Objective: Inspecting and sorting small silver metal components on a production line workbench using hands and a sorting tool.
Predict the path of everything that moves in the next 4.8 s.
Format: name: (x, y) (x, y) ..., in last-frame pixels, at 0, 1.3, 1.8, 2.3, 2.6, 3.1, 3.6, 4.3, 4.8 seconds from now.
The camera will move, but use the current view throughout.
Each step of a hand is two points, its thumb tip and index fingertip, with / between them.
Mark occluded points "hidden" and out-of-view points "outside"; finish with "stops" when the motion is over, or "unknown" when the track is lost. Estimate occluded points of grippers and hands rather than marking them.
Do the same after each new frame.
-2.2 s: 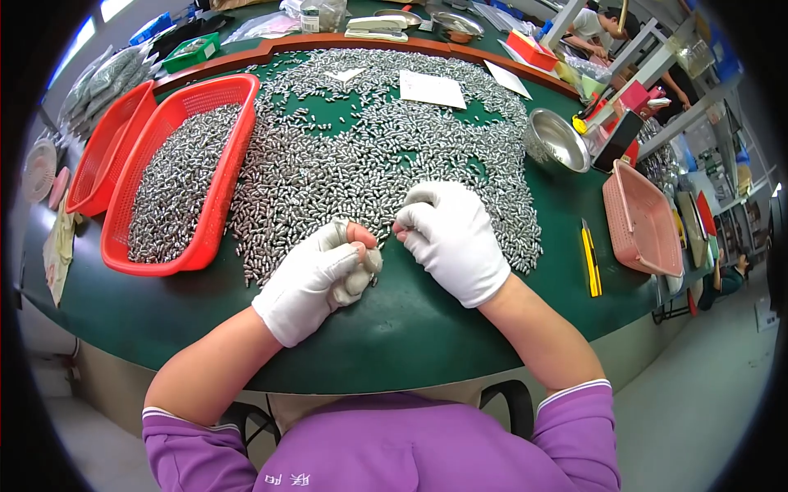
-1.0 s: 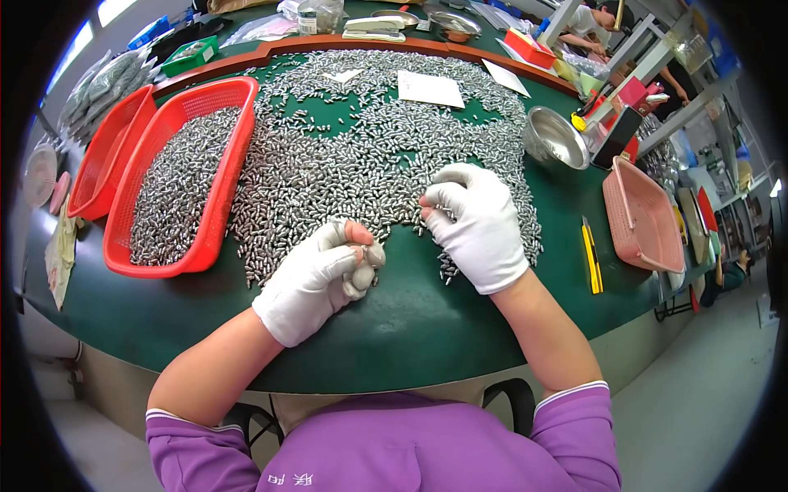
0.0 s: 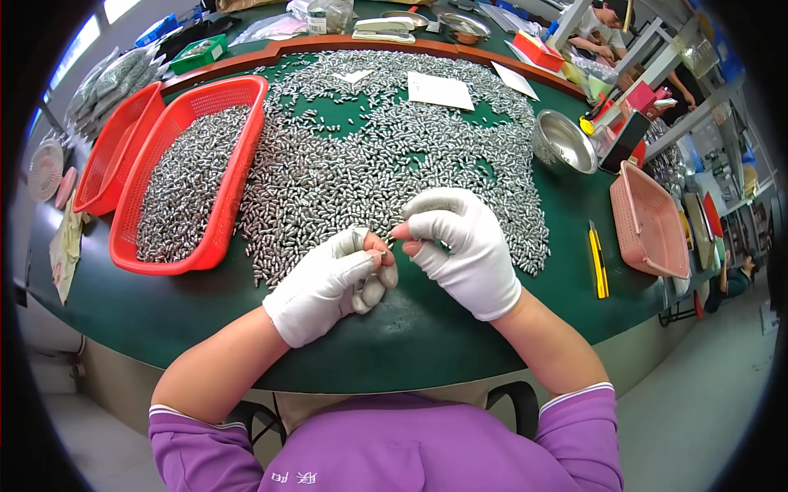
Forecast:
left hand: (380, 252)/(383, 254) (364, 244)/(371, 235) (367, 247)/(369, 240) (383, 255)/(383, 254) (379, 250)/(382, 251) (383, 255)/(380, 260) (374, 242)/(382, 241) (369, 246)/(367, 237) (364, 245)/(367, 236)
right hand: (403, 251)/(404, 235) (403, 243)/(405, 232) (404, 237)/(406, 228) (393, 264)/(398, 250) (395, 265)/(394, 249) (397, 266)/(398, 250) (405, 247)/(413, 237) (405, 259)/(403, 249) (407, 241)/(412, 234)

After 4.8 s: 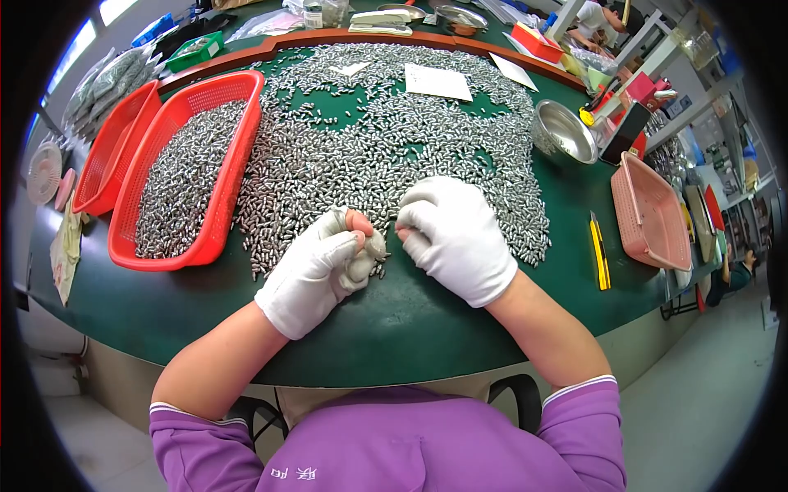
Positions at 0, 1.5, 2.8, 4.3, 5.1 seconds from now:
left hand: (362, 236)/(365, 227) (365, 238)/(372, 237) (378, 239)/(383, 252) (369, 244)/(364, 247) (374, 243)/(378, 257)
right hand: (406, 232)/(411, 225) (412, 234)/(420, 226) (394, 256)/(395, 236) (391, 259)/(402, 249) (408, 227)/(413, 223)

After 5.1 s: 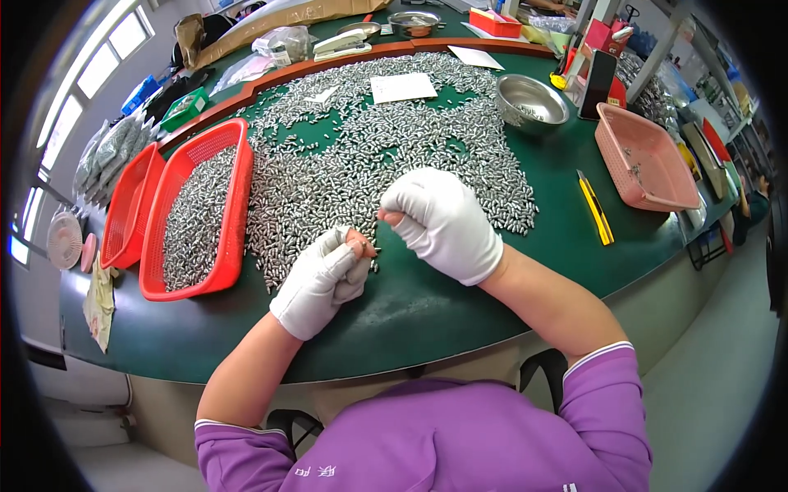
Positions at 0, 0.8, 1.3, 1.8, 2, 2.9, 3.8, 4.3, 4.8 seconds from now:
yellow utility knife: (596, 208) (596, 208) (602, 222) (438, 336) (431, 335) (430, 331) (579, 205) stops
left hand: (359, 240)/(367, 252) (384, 316)/(379, 312) (392, 316)/(390, 308) (386, 321)/(385, 317) (385, 321)/(384, 317) (392, 322)/(387, 319) (312, 198)/(322, 190) (363, 237)/(363, 236) (389, 258)/(385, 250)
right hand: (386, 221)/(389, 215) (591, 213)/(609, 197) (597, 242)/(603, 233) (471, 369)/(451, 331) (463, 372)/(443, 333) (473, 368)/(441, 335) (394, 266)/(391, 261) (393, 253)/(392, 245) (385, 254)/(384, 242)

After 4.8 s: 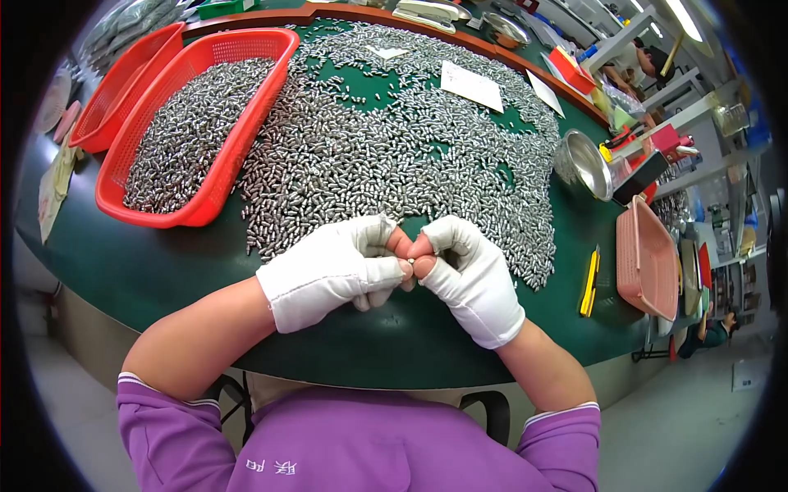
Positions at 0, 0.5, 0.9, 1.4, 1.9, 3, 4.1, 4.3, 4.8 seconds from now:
left hand: (414, 273)/(406, 258) (404, 246)/(398, 253) (381, 201)/(384, 196) (394, 222)/(388, 223) (407, 248)/(400, 250) (399, 222)/(395, 233) (410, 250)/(404, 252) (404, 236)/(400, 246) (384, 210)/(377, 202)
right hand: (408, 264)/(411, 250) (412, 260)/(408, 239) (411, 250)/(411, 242) (415, 247)/(419, 240) (413, 254)/(424, 240) (433, 271)/(437, 263) (420, 262)/(419, 248) (419, 261)/(414, 240) (407, 252)/(403, 244)

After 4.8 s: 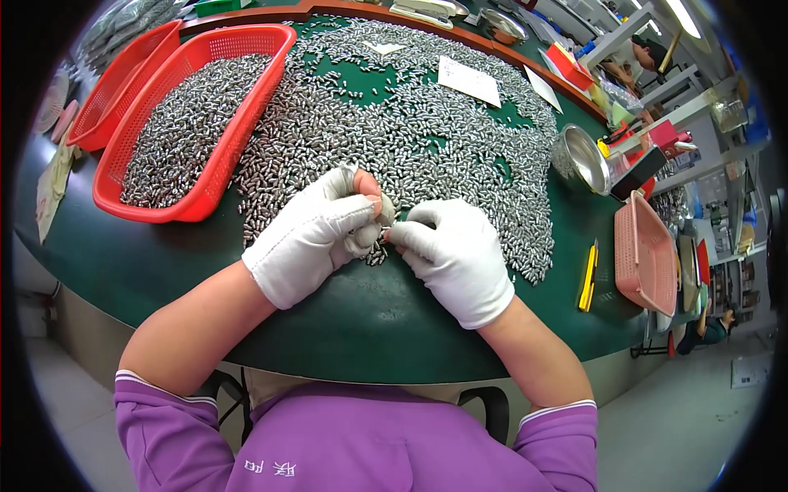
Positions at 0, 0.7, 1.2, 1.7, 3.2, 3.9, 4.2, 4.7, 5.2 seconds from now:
left hand: (382, 202)/(375, 194) (413, 253)/(404, 248) (401, 223)/(404, 235) (383, 204)/(389, 212) (390, 220)/(393, 228) (249, 82)/(261, 81) (210, 95)/(206, 96) (337, 178)/(342, 163) (379, 215)/(379, 211)
right hand: (405, 246)/(401, 237) (412, 247)/(416, 236) (416, 243)/(412, 227) (420, 234)/(417, 222) (424, 233)/(409, 213) (418, 241)/(411, 223) (417, 237)/(410, 220) (406, 249)/(400, 243) (425, 227)/(432, 220)

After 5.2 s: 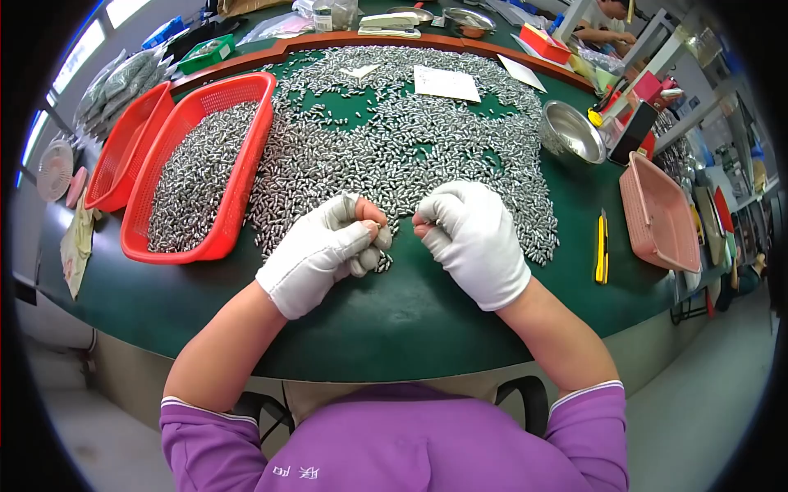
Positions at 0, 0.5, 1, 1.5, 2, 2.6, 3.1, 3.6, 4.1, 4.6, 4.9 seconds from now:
yellow utility knife: (601, 247) (601, 247) (604, 241) (447, 358) (430, 358) (430, 356) (536, 299) (609, 252) stops
left hand: (376, 224)/(378, 222) (355, 208)/(354, 199) (392, 302)/(393, 295) (382, 336)/(389, 328) (389, 336)/(389, 333) (389, 338)/(389, 335) (370, 311)/(371, 310) (334, 180)/(341, 167) (337, 200)/(342, 182) (387, 247)/(389, 237) (386, 239)/(381, 238)
right hand: (424, 229)/(428, 221) (501, 182)/(506, 164) (607, 259)/(615, 257) (480, 394)/(465, 354) (461, 403)/(448, 356) (464, 400)/(446, 353) (547, 344)/(548, 299) (542, 265)/(544, 248) (394, 267)/(399, 258) (391, 251)/(392, 234) (394, 246)/(396, 231)

